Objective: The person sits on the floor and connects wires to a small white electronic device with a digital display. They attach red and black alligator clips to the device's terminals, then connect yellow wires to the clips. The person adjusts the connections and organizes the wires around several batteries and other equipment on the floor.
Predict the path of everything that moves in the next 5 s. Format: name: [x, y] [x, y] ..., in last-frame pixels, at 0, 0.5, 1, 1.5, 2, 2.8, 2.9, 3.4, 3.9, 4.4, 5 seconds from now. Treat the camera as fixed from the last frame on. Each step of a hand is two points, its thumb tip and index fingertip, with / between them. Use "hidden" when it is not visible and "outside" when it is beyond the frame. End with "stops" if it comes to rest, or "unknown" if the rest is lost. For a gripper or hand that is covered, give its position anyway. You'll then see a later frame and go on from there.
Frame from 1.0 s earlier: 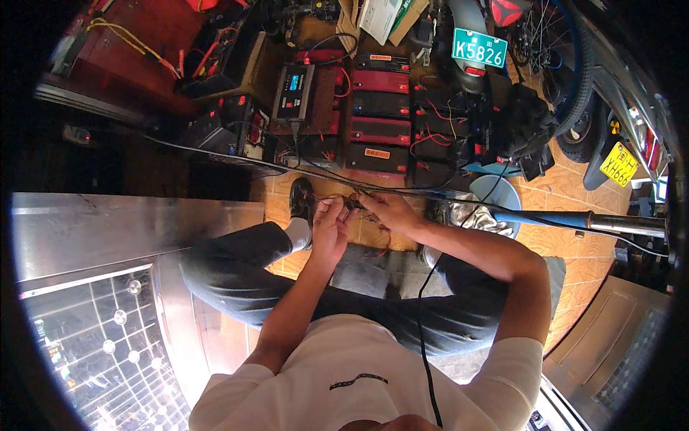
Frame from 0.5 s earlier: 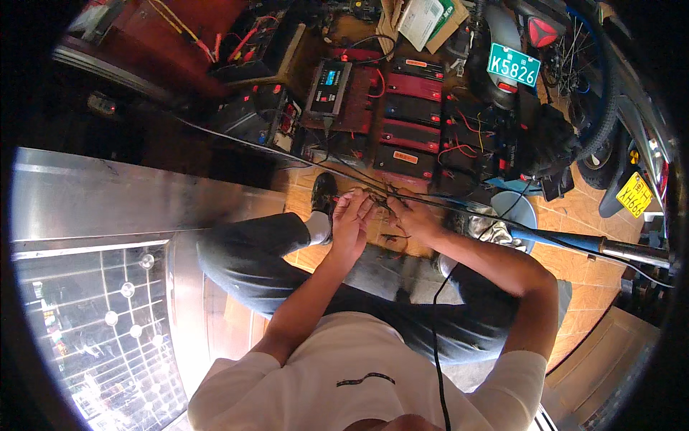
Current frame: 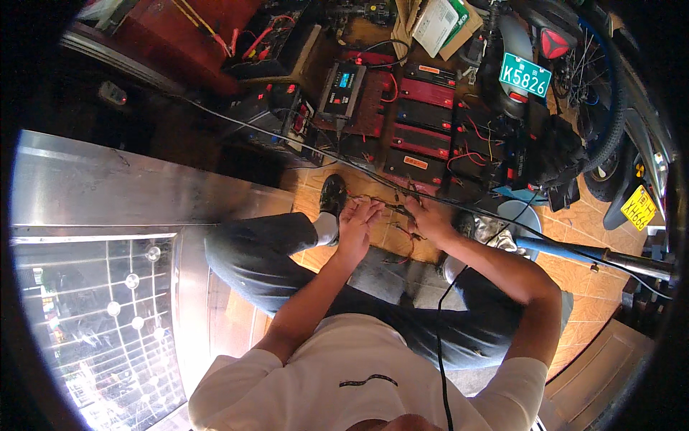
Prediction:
bundle of short jumper wires: [396, 210] [386, 221] [394, 219] [399, 213] [400, 229] [386, 223] [388, 220] [399, 220] [396, 215] [387, 215] [385, 216]
left hand: [367, 203]/[367, 201] [374, 211]/[377, 210] [398, 220]/[401, 216] [389, 216]/[401, 214] [386, 226]/[384, 224] [358, 211]/[365, 207] [362, 203]/[370, 202] [387, 206]/[388, 202] [388, 200]/[388, 197] [385, 223]/[384, 224] [378, 220]/[375, 218]
right hand: [405, 200]/[404, 208] [392, 222]/[390, 218] [398, 214]/[396, 212] [402, 208]/[397, 199] [410, 208]/[406, 203] [405, 226]/[395, 219] [404, 229]/[393, 223] [403, 214]/[394, 204] [393, 216]/[394, 207] [392, 218]/[391, 211] [399, 232]/[398, 222]

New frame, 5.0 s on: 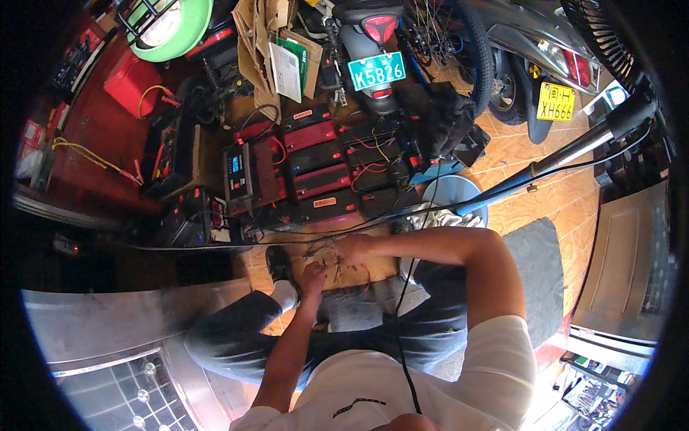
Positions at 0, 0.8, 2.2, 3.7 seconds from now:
left hand: [327, 265]/[324, 265] [358, 261]/[350, 245] [352, 262]/[349, 250] [362, 258]/[354, 246]
right hand: [346, 267]/[342, 259] [346, 262]/[347, 256] [354, 262]/[354, 256] [363, 261]/[364, 255]

